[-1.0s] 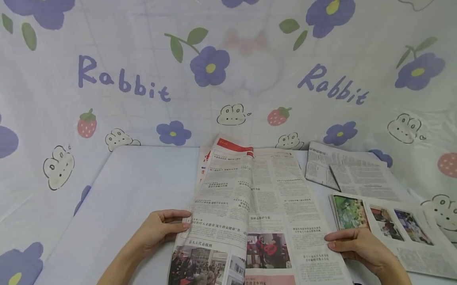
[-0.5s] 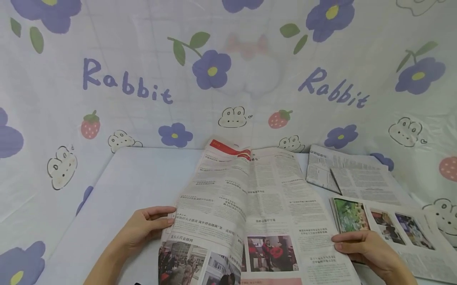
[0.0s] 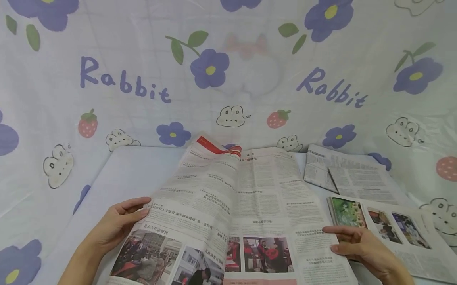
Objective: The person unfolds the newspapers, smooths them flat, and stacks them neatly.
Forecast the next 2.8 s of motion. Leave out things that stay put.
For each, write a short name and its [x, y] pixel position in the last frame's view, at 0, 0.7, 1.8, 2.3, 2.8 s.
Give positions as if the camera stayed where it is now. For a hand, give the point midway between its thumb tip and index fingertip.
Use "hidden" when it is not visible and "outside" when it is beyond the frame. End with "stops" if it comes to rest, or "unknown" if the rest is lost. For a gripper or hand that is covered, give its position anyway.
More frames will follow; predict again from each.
large newspaper with red banner: [236, 222] [220, 222] [225, 219] stops
left hand: [160, 200] [125, 215] [103, 221] [102, 223] [99, 224]
right hand: [323, 226] [314, 218] [345, 218] [348, 220] [348, 221]

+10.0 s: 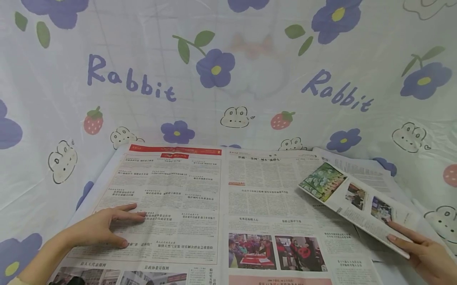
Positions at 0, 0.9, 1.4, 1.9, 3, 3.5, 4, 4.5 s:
newspaper with colorful landscape photos: [358, 207] [269, 217] [243, 219] [233, 222] [240, 234] stops
right hand: [374, 219] [290, 232] [262, 233] [255, 237] [270, 239] stops

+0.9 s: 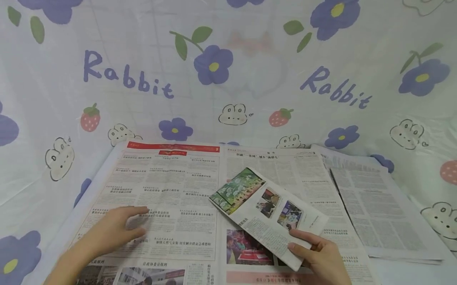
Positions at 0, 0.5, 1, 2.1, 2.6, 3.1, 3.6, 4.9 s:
newspaper with colorful landscape photos: [267, 215] [241, 216] [231, 219] [238, 231] [239, 231] [239, 231] [238, 231] [235, 231]
left hand: [162, 215] [227, 226] [224, 227] [218, 230] [217, 227] [217, 228] [215, 225] [229, 224]
right hand: [288, 229] [259, 230] [252, 234] [268, 236] [268, 238] [268, 239] [268, 238] [270, 231]

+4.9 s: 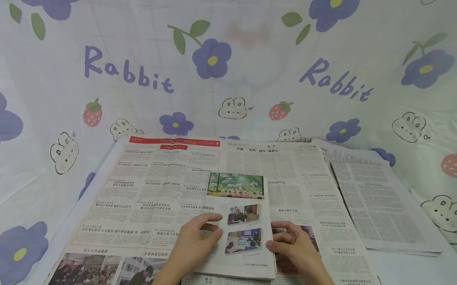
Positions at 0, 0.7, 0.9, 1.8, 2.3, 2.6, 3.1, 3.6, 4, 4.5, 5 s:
newspaper with colorful landscape photos: [234, 223] [228, 223] [228, 222] [231, 218] [235, 219] [235, 219] [243, 217] [250, 218] [250, 217] [246, 217] [228, 214]
left hand: [228, 216] [253, 222] [253, 222] [239, 215] [243, 222] [244, 224] [245, 223] [241, 219] [240, 218] [222, 210] [187, 202]
right hand: [269, 224] [258, 221] [255, 223] [263, 217] [261, 225] [258, 233] [265, 231] [271, 227] [274, 227] [277, 225] [284, 218]

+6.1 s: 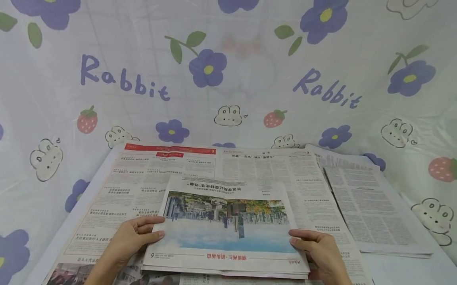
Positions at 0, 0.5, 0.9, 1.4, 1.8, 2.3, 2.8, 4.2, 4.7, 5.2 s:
right hand: [287, 226] [287, 226] [287, 227] [288, 226] [287, 226] [287, 227] [287, 226] [287, 226] [289, 219] [293, 212]

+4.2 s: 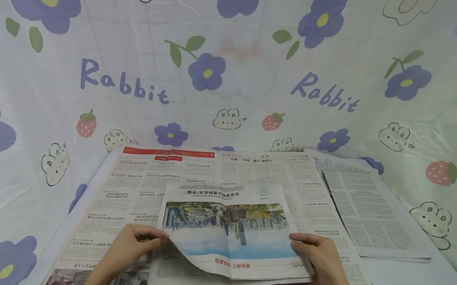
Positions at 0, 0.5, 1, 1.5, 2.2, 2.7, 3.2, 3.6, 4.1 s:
left hand: [177, 229] [174, 221] [171, 218] [171, 217] [171, 217] [171, 218] [168, 217] [166, 212] [164, 205]
right hand: [287, 230] [289, 223] [293, 216] [297, 218] [294, 218] [295, 220] [299, 222] [299, 217] [299, 211]

